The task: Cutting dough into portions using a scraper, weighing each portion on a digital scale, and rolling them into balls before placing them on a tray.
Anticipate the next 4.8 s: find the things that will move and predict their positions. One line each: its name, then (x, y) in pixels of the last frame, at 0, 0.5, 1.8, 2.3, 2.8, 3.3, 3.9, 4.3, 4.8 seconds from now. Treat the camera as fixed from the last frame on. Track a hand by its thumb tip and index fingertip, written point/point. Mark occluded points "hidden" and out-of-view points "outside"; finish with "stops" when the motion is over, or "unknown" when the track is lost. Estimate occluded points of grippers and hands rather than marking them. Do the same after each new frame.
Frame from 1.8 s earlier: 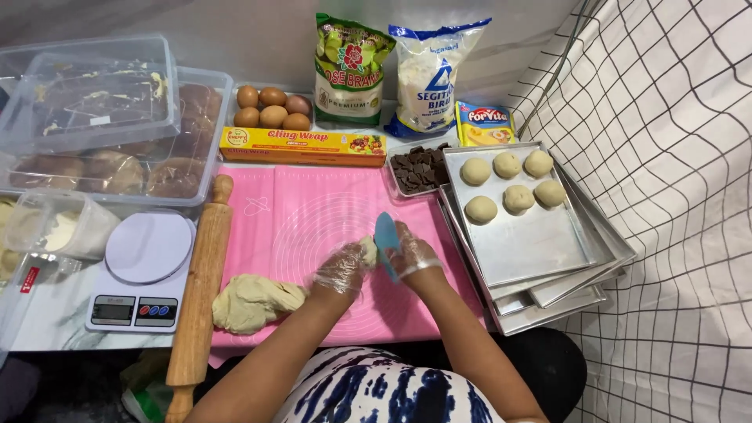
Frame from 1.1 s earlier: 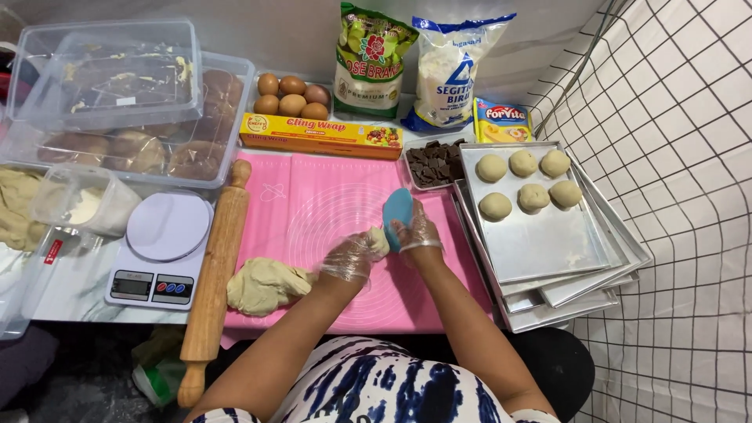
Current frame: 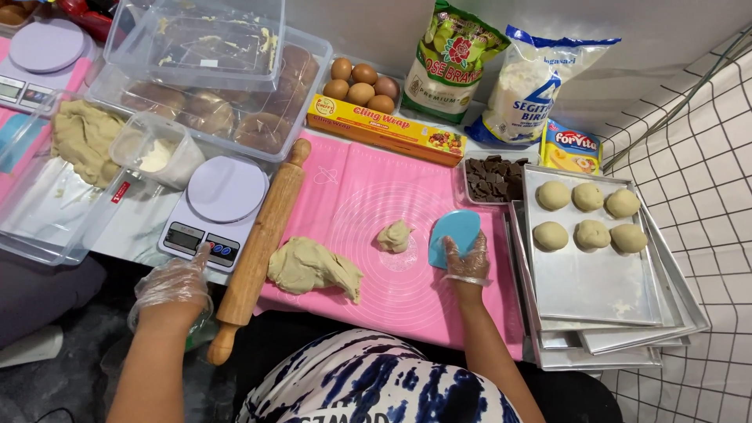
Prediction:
blue plastic dough scraper: (454, 236) (453, 237) (456, 235) (455, 236) (457, 236) (459, 236) (480, 234) (474, 235) (441, 238)
small dough portion: (394, 237) (394, 237) (385, 210) (239, 181) (236, 188) (236, 188) (217, 172) (402, 225) (415, 242)
left hand: (205, 309)/(211, 243) (206, 268)/(212, 249) (397, 222)/(385, 201) (270, 203)/(236, 162) outside/(9, 215) (196, 185)/(167, 164) (228, 172)/(211, 163) (412, 250)/(410, 219) (414, 247)/(422, 230)
right hand: (446, 238)/(477, 229) (447, 239)/(473, 228) (450, 237)/(476, 230) (448, 238)/(473, 231) (450, 239)/(475, 232) (454, 239)/(479, 232) (472, 230)/(497, 229) (463, 233)/(485, 231) (428, 263)/(436, 242)

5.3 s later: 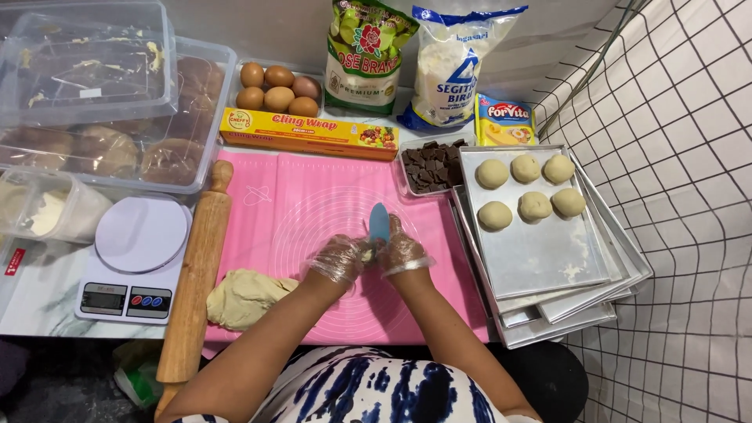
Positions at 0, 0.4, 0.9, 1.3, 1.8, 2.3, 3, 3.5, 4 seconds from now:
blue plastic dough scraper: (380, 227) (368, 217) (374, 222) (423, 238) (426, 254) stops
small dough portion: (365, 251) (360, 251) (362, 249) (362, 250) (334, 218) (151, 225) (145, 232) stops
left hand: (365, 268)/(364, 254) (360, 268)/(362, 254) (365, 243)/(370, 240) (366, 262)/(365, 254) (341, 231)/(335, 205) (178, 233)/(150, 212) outside outside (64, 259)/(35, 215)
right hand: (376, 246)/(384, 229) (368, 239)/(375, 219) (409, 265)/(372, 237) (412, 243)/(441, 224) (416, 260)/(443, 245) (422, 264)/(442, 251) stops

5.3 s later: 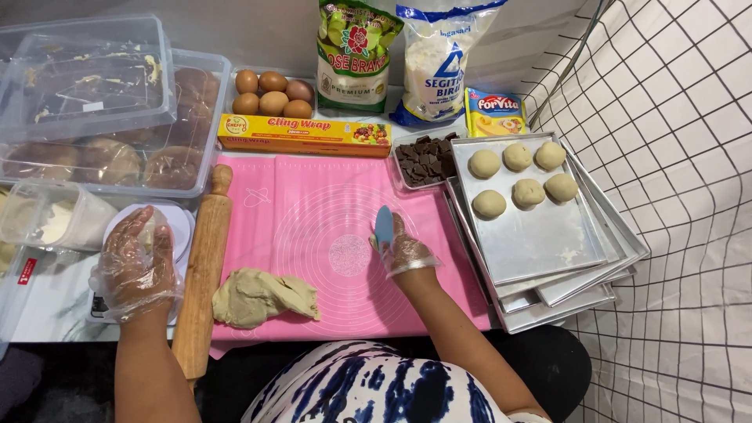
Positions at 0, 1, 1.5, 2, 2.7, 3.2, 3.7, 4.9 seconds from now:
blue plastic dough scraper: (384, 229) (398, 248) (427, 248) (427, 248) (423, 245) stops
small dough portion: (150, 233) (150, 233) (150, 233) (150, 233) (147, 228) (137, 224) (181, 231) (311, 248)
left hand: (161, 226)/(150, 213) (351, 274)/(338, 241) (367, 255)/(361, 255) (209, 228)/(211, 228) (169, 223)/(146, 214) (155, 216)/(129, 208) (166, 213)/(170, 201) (306, 218)/(325, 217)
right hand: (406, 235)/(392, 225) (392, 250)/(417, 222) (417, 252)/(439, 231) (418, 253)/(435, 236) (416, 250)/(435, 228) (415, 250)/(427, 234) stops

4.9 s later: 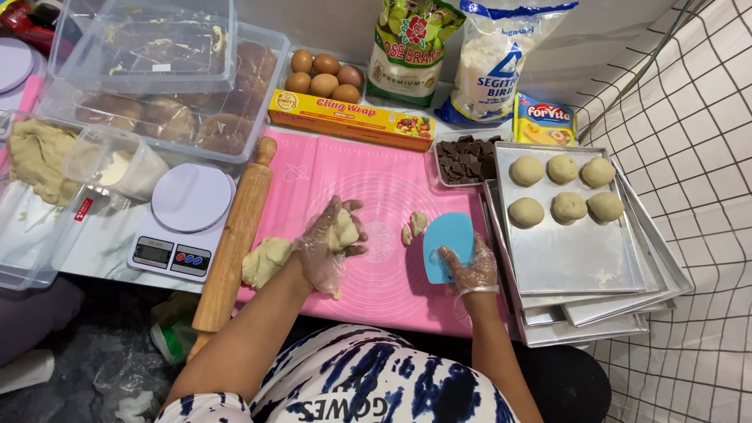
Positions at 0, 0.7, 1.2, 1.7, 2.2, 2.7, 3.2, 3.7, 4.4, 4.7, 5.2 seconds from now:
blue plastic dough scraper: (448, 246) (448, 246) (448, 246) (444, 248) (444, 249) (445, 249) (447, 248) (443, 246) (440, 246) (431, 248) (415, 251)
small dough portion: (342, 230) (234, 185) (219, 185) (202, 185) (202, 185) (202, 185) (201, 183) (162, 169) (390, 249) stops
left hand: (342, 201)/(359, 203) (254, 175)/(244, 171) (204, 169)/(185, 143) (40, 215)/(4, 212) outside/(17, 189) (19, 198)/(67, 175) (220, 202)/(181, 170) (173, 159)/(157, 167) (398, 262)/(393, 254) (376, 239)/(386, 231) (393, 262)/(392, 256)
right hand: (442, 247)/(459, 234) (442, 250)/(460, 236) (439, 249)/(469, 229) (436, 251)/(464, 230) (437, 252)/(460, 232) (437, 252)/(462, 232) (438, 249)/(461, 231) (436, 249)/(469, 233) (437, 250)/(457, 236) (426, 251)/(449, 232) (413, 261)/(430, 238)

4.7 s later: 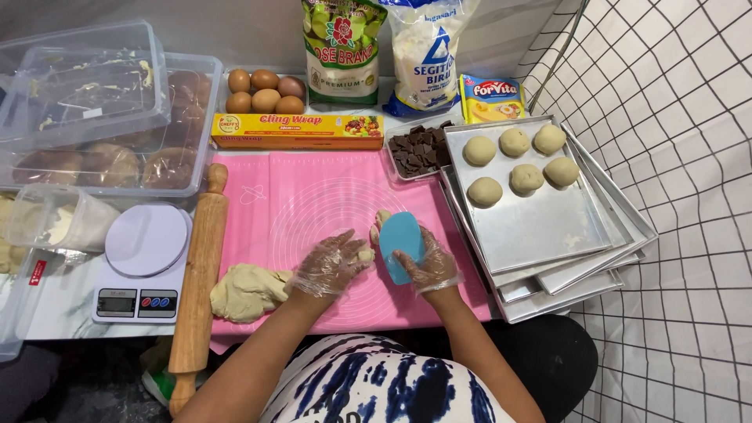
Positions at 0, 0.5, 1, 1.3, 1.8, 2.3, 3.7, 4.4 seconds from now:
blue plastic dough scraper: (401, 246) (387, 251) (370, 236) (363, 224) (415, 218) (376, 237) (429, 248) (428, 250)
small dough portion: (361, 255) (360, 254) (352, 251) (352, 252) (352, 254) (353, 254) (155, 233) (130, 243)
left hand: (343, 248)/(353, 238) (365, 267)/(365, 261) (366, 265)/(364, 262) (363, 269)/(362, 266) (359, 265)/(357, 254) (359, 264)/(358, 258) (179, 229)/(158, 222) (99, 225)/(100, 228)
right hand: (395, 251)/(416, 227) (387, 261)/(400, 236) (370, 264)/(378, 238) (363, 244)/(374, 222) (409, 225)/(435, 205) (372, 254)/(385, 232) (422, 252)/(440, 229) (420, 252)/(439, 224)

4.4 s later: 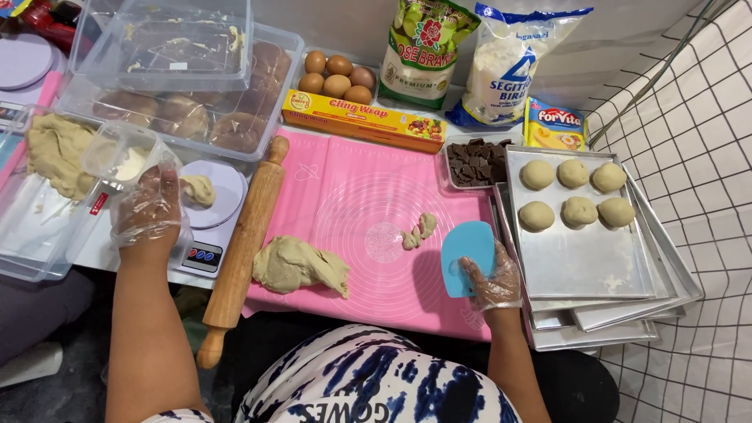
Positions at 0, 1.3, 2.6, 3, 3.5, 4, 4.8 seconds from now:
blue plastic dough scraper: (468, 257) (469, 259) (451, 258) (430, 262) (420, 261) (395, 237) (467, 254)
small dough portion: (195, 190) (195, 190) (395, 272) (394, 272) (398, 274) (396, 269) (392, 261)
left hand: (172, 167)/(166, 172) (142, 171)/(132, 163) (403, 282)/(409, 252) (405, 298)/(399, 273) (399, 301)/(403, 273) (390, 285)/(389, 284) (403, 275)/(397, 260)
right hand: (462, 257)/(483, 234) (463, 259)/(482, 236) (445, 261)/(469, 242) (428, 271)/(447, 249) (413, 271)/(429, 250) (393, 261)/(404, 257) (465, 257)/(488, 239)

